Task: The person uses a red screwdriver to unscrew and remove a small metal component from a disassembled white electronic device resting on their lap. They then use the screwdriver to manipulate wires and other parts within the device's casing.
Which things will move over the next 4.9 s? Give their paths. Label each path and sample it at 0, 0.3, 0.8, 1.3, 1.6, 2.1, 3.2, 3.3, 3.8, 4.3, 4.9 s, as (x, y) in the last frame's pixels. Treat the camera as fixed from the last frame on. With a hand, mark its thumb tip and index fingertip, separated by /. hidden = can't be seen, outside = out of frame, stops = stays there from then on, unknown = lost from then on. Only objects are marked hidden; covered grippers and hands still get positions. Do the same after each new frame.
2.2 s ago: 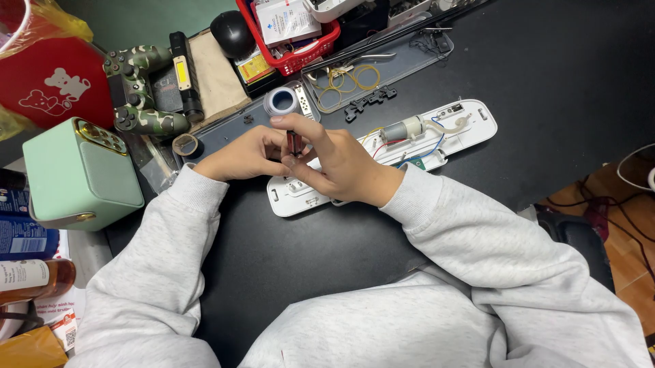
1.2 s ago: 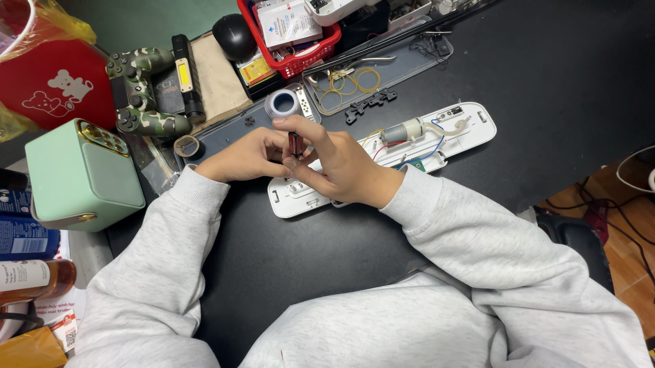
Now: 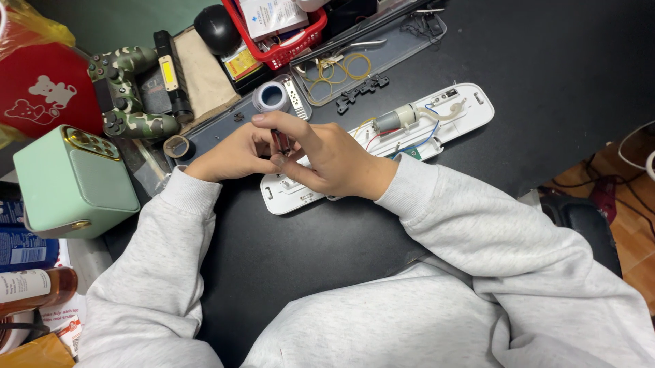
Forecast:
red screwdriver: (280, 142) (282, 142) (282, 143) (286, 145) (286, 137) (293, 138) (294, 145) stops
right hand: (274, 157)/(259, 115) (277, 156)/(261, 115) (277, 156)/(261, 115) (276, 154)/(260, 122) (281, 147)/(267, 105) (292, 144)/(269, 108) (299, 150)/(273, 126) stops

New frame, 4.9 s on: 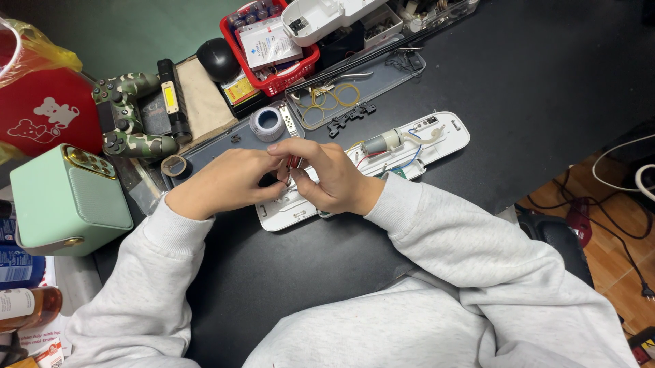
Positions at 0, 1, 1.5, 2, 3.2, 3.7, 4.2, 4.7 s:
left hand: (289, 185)/(279, 180) (289, 187)/(280, 180) (285, 186)/(275, 184) (287, 185)/(275, 183) (287, 186)/(280, 178) (274, 189)/(280, 183) (279, 187)/(274, 181) (281, 186)/(273, 181)

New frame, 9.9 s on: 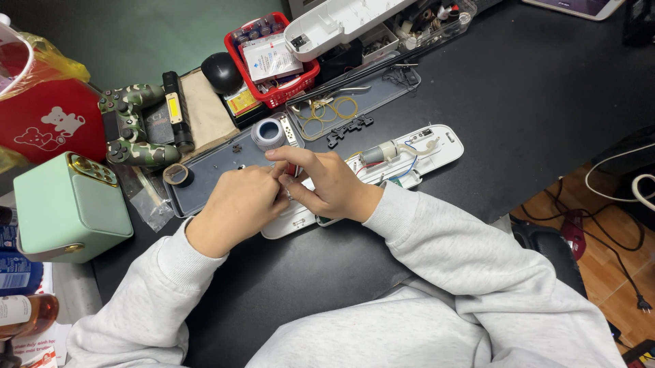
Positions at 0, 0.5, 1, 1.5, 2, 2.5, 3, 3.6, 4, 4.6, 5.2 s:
red screwdriver: (292, 171) (291, 171) (291, 170) (292, 170) (292, 169) (293, 169) (294, 170) (384, 333) (460, 303) (475, 292) (476, 299)
left hand: (289, 198)/(269, 199) (290, 196)/(268, 200) (295, 188)/(274, 199) (293, 193)/(274, 202) (287, 199)/(270, 201) (288, 200)/(271, 201) (286, 198)/(271, 202) (277, 197)/(270, 197) (269, 195)/(262, 191) (264, 193)/(257, 190) (261, 203)/(259, 200)
right hand: (283, 178)/(268, 151) (283, 178)/(270, 153) (285, 177)/(271, 152) (286, 177)/(271, 147) (286, 176)/(271, 149) (284, 176)/(270, 150) (285, 176)/(271, 150) outside/(416, 327) (430, 338)/(418, 304) (396, 236)/(398, 228) (378, 201)/(386, 202)

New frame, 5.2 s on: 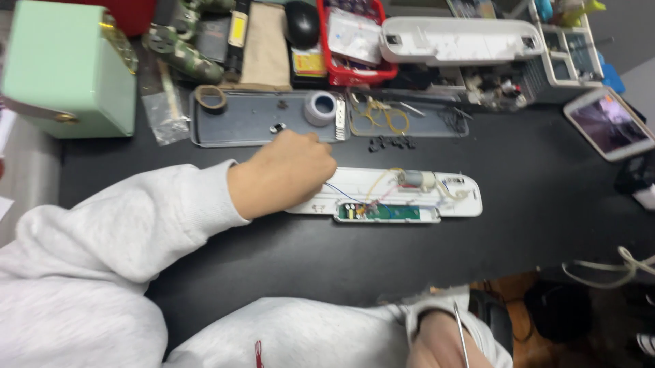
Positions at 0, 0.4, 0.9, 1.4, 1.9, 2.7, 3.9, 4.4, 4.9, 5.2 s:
red screwdriver: (463, 342) (472, 353) (474, 263) (370, 106) stops
left hand: (313, 175)/(312, 171) (312, 170)/(317, 170) (296, 165)/(306, 177) (312, 178)/(322, 168) (330, 171)/(322, 168) (319, 176)/(319, 164) (332, 176)/(326, 168) stops
right hand: (404, 221)/(410, 225) (412, 253)/(424, 272) (452, 267)/(461, 302) (387, 122)/(370, 121) (376, 144)/(358, 135) stops

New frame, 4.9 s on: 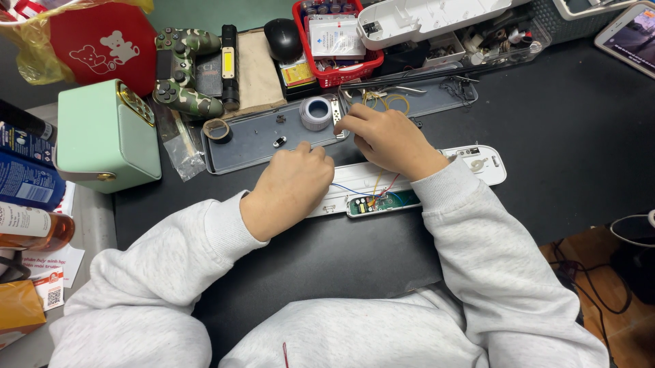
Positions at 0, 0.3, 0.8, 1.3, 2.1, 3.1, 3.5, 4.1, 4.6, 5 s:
left hand: (317, 179)/(313, 171) (321, 177)/(312, 169) (323, 180)/(311, 168) (319, 178)/(309, 169) (316, 179)/(309, 170) (316, 181)/(315, 172) (315, 178)/(314, 170) (314, 181)/(310, 173) (314, 178)/(310, 171) (305, 171)/(312, 165)

